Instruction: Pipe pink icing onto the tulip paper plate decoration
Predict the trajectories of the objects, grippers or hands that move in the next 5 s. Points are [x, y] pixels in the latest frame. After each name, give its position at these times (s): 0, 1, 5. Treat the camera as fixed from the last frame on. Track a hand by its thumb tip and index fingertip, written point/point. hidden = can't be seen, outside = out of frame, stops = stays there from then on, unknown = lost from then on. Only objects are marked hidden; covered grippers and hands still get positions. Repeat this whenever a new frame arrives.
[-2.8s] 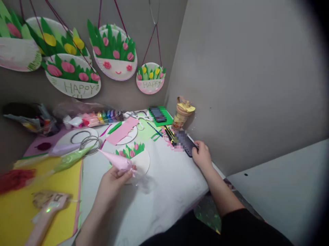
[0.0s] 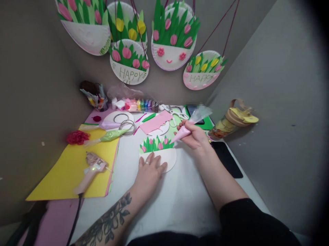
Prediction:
pink icing piping bag: [184, 132] [192, 144] hidden
left hand: [159, 173]/[166, 165] [145, 153]/[140, 141] [145, 151]/[138, 136]
right hand: [183, 120]/[184, 122] [182, 128]/[182, 133] unknown

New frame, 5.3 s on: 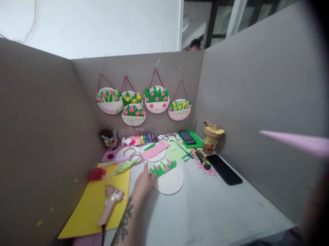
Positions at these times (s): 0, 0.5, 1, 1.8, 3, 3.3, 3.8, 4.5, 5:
pink icing piping bag: hidden [209, 158] [189, 169] [186, 170] [171, 185] [150, 181] [151, 181] [155, 182] [167, 192]
pink paper scrap: hidden hidden hidden hidden hidden hidden hidden [196, 146] [174, 172]
left hand: [154, 174]/[146, 163] [156, 175]/[147, 163] [158, 188]/[151, 164] [159, 192]/[150, 168] [164, 173]/[171, 172] [146, 170]/[151, 170] [147, 169]/[151, 171] [153, 169]/[156, 171] [168, 174]/[173, 183]

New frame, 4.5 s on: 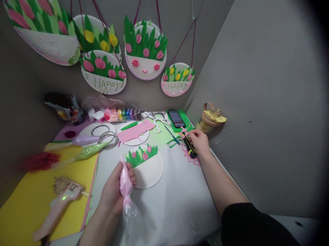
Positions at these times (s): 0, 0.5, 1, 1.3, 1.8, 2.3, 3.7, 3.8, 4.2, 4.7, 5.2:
pink icing piping bag: [125, 182] [140, 204] [141, 210] [141, 209] [141, 208] [142, 207] [145, 191] [145, 190] [146, 188] [135, 188] [143, 195]
pink paper scrap: [185, 132] [153, 173] [154, 179] [154, 181] [155, 182] [154, 179] [155, 181] [154, 182] [156, 181] [171, 168] [158, 184]
left hand: [125, 163]/[130, 166] [144, 178]/[151, 188] [150, 182]/[152, 198] [152, 181]/[151, 198] [151, 180]/[150, 198] [154, 185]/[150, 205] [149, 202]/[143, 196] [148, 202]/[143, 197] [145, 200]/[144, 195] [140, 198]/[135, 195] [153, 197]/[145, 203]
right hand: [189, 133]/[188, 135] [157, 166]/[161, 170] [158, 178]/[163, 182] [157, 179]/[163, 182] [158, 174]/[158, 169] [154, 182]/[159, 167] [158, 180]/[160, 178] [159, 180]/[161, 177] [159, 179]/[164, 175] [172, 163]/[181, 159] [159, 180]/[170, 171]

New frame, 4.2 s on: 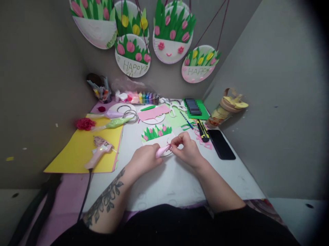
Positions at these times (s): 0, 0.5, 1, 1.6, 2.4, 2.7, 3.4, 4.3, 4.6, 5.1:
pink icing piping bag: [160, 152] [152, 148] [159, 152] [159, 152] [160, 151] [157, 149] [155, 149] [149, 150] stops
pink paper scrap: [170, 146] [184, 136] [172, 144] [172, 145] [170, 144] [210, 125] outside hidden hidden hidden
left hand: [159, 159]/[158, 156] [156, 156]/[152, 154] [168, 153]/[160, 159] [167, 153]/[159, 159] [167, 153]/[157, 158] [165, 150]/[156, 155] [164, 149]/[157, 158] [153, 133]/[157, 140] [150, 133]/[156, 140] [149, 133]/[156, 140]
right hand: [172, 146]/[177, 142] [185, 135]/[194, 132] [174, 142]/[184, 137] [173, 141]/[183, 138] [172, 142]/[180, 140] [213, 123]/[216, 121] [271, 195]/[266, 187] [173, 110]/[179, 106] [170, 113]/[178, 110] [174, 109]/[179, 107]

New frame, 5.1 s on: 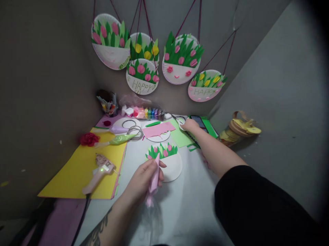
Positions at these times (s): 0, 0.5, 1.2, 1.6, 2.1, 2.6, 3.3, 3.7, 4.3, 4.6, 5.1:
pink icing piping bag: [154, 179] [157, 182] [155, 194] [153, 195] [152, 196] [151, 198] [151, 198] [151, 198] [150, 184] [150, 182] [150, 181]
white-handled scissors: [182, 126] [192, 160] [188, 183] [188, 183] [189, 182] [189, 181] [189, 181] [189, 179] [190, 131] [183, 124] [184, 124]
left hand: [157, 160]/[163, 167] [162, 163]/[166, 166] [164, 171]/[166, 182] [163, 171]/[164, 184] [164, 173]/[163, 184] [164, 172]/[163, 185] [163, 172]/[162, 185] [163, 171]/[164, 181] [157, 163]/[159, 172] [155, 162]/[158, 169] [154, 161]/[158, 163]
right hand: [180, 127]/[185, 125] [191, 174]/[190, 167] [191, 200]/[193, 182] [191, 201]/[194, 182] [193, 203]/[196, 183] [193, 203]/[196, 184] [194, 202]/[197, 183] [193, 197]/[198, 182] [191, 134]/[192, 134] [184, 127]/[185, 124] [173, 136]/[172, 136]

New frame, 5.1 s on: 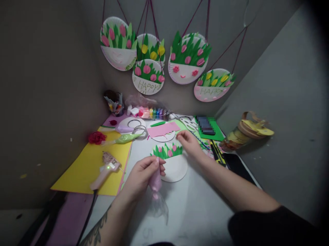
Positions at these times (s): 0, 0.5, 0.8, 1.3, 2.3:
pink icing piping bag: [155, 179] [166, 185] [166, 185] [166, 175] [210, 165]
left hand: [159, 160]/[163, 162] [164, 170]/[168, 168] [164, 173]/[168, 173] [169, 177]/[169, 169] [138, 164]/[142, 163]
right hand: [178, 136]/[177, 136] [167, 194]/[162, 182] [162, 202]/[159, 178] [172, 186]/[166, 175] [219, 152]/[213, 152]

